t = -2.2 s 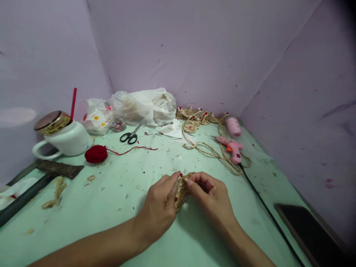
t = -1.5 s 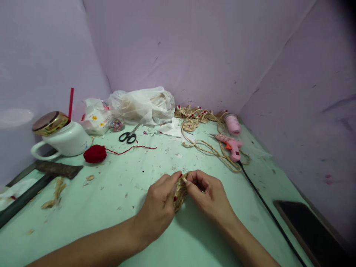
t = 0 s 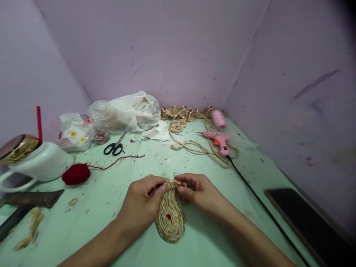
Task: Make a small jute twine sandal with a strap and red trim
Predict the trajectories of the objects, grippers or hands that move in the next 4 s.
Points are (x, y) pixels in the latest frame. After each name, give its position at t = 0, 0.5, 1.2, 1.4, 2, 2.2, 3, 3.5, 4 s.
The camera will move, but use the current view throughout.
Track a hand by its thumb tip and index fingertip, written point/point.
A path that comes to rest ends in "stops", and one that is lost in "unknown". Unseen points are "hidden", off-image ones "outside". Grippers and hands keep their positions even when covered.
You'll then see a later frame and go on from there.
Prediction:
small jute twine sandal: (170, 211) (169, 213) (165, 217) (164, 214) (167, 212) (169, 214) (165, 217) (162, 225) (163, 227)
left hand: (167, 186)/(173, 184) (170, 187)/(172, 192) (168, 184)/(169, 193) (163, 172)/(160, 190) (158, 183)/(164, 187) (161, 185)/(166, 183) (158, 176)/(159, 185) (165, 184)/(167, 193) (165, 188)/(169, 193)
right hand: (175, 190)/(171, 183) (172, 184)/(171, 185) (169, 191)/(173, 190) (169, 190)/(174, 189) (172, 185)/(176, 183) (173, 185)/(174, 184) (173, 188)/(172, 188) (168, 192)/(170, 186) (172, 199)/(174, 200)

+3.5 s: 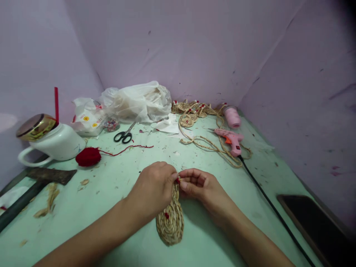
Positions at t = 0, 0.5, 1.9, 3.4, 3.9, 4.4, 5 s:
left hand: (174, 175)/(176, 184) (174, 179)/(178, 184) (175, 194)/(176, 183) (179, 195)/(177, 183) (173, 183)/(178, 189) (173, 186)/(177, 195) (170, 185)/(172, 191)
right hand: (179, 183)/(179, 177) (180, 190)/(183, 192) (183, 198)/(183, 195) (184, 201)/(182, 197) (176, 200)/(181, 194) (173, 201)/(180, 192) (180, 201)/(179, 193)

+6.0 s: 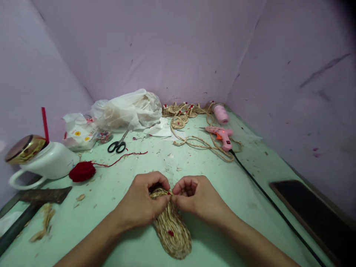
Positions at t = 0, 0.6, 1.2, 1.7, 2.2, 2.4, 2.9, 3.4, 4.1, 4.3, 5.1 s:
small jute twine sandal: (171, 225) (175, 225) (173, 231) (171, 232) (161, 239) (170, 219) (165, 209) (162, 224) (163, 225) (159, 223) (155, 231)
left hand: (165, 196)/(168, 194) (167, 197)/(168, 196) (170, 200)/(169, 200) (168, 210)/(174, 195) (158, 212)/(168, 197) (162, 209)/(170, 182) (169, 184)/(169, 185) (170, 193)/(171, 192) (170, 199)/(170, 193) (167, 194)/(168, 191) (163, 204)/(170, 200)
right hand: (173, 201)/(175, 197) (172, 195)/(172, 191) (179, 200)/(175, 204) (181, 202)/(178, 205) (177, 200)/(170, 202) (179, 192)/(175, 195) (172, 188)/(169, 182) (175, 195)/(175, 196) (174, 199)/(174, 196) (172, 196)/(172, 194) (174, 206)/(174, 204)

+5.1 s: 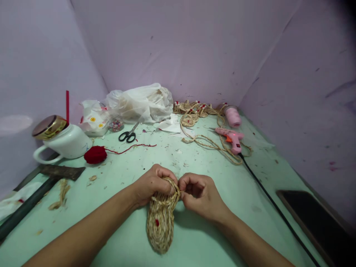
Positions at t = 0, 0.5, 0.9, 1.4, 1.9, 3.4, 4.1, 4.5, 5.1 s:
small jute twine sandal: (162, 215) (170, 202) (169, 203) (172, 205) (171, 201) (177, 189) (182, 188) (187, 192) (189, 196)
left hand: (171, 193)/(178, 190) (177, 176)/(178, 171) (180, 176)/(178, 174) (182, 178)/(179, 179) (172, 161)/(173, 161) (167, 184)/(173, 171) (175, 174)/(176, 172) (178, 173)/(181, 171) (179, 176)/(179, 180)
right hand: (181, 196)/(181, 194) (185, 179)/(183, 174) (176, 184)/(181, 180) (176, 186)/(179, 182) (180, 178)/(181, 181) (187, 175)/(187, 166) (182, 171)/(184, 172) (182, 176)/(184, 171) (181, 175)/(184, 174)

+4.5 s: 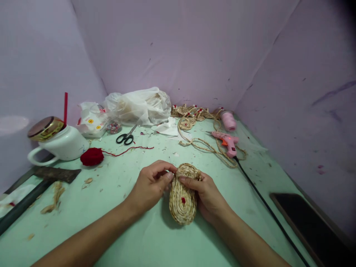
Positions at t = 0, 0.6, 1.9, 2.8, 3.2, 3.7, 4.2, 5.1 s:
small jute twine sandal: (184, 194) (186, 198) (176, 183) (176, 188) (176, 189) (177, 191) (178, 191) (175, 190)
left hand: (174, 176)/(178, 174) (176, 179)/(176, 182) (173, 174)/(167, 170) (165, 178)/(168, 177) (168, 178)/(168, 174) (166, 180)/(169, 174) (166, 176)/(171, 175) (163, 171)/(165, 169)
right hand: (179, 179)/(181, 174) (178, 178)/(181, 176) (182, 176)/(181, 165) (188, 176)/(186, 175) (190, 177)/(186, 174) (190, 175)/(186, 174) (187, 169)/(186, 173) (189, 174)/(187, 172)

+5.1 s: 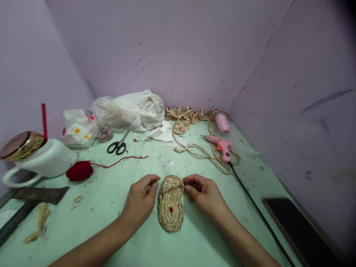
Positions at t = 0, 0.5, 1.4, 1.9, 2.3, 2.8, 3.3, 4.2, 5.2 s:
long loose braided jute cord: (199, 152) (199, 152) (199, 152) (199, 152) (199, 152) (199, 152) (208, 156) (202, 161) (200, 161)
left hand: (158, 184)/(160, 181) (161, 186)/(165, 185) (160, 187)/(167, 182) (162, 185)/(167, 181) (162, 183)/(163, 181) (158, 178)/(159, 177) (155, 176)/(157, 175) (171, 188)/(179, 195) (146, 170)/(148, 176)
right hand: (185, 186)/(182, 183) (184, 194)/(185, 194) (184, 194)/(184, 197) (188, 185)/(183, 182) (186, 185)/(182, 183) (197, 150)/(193, 149) (175, 150)/(172, 152) (171, 192)/(172, 192) (183, 170)/(183, 174)

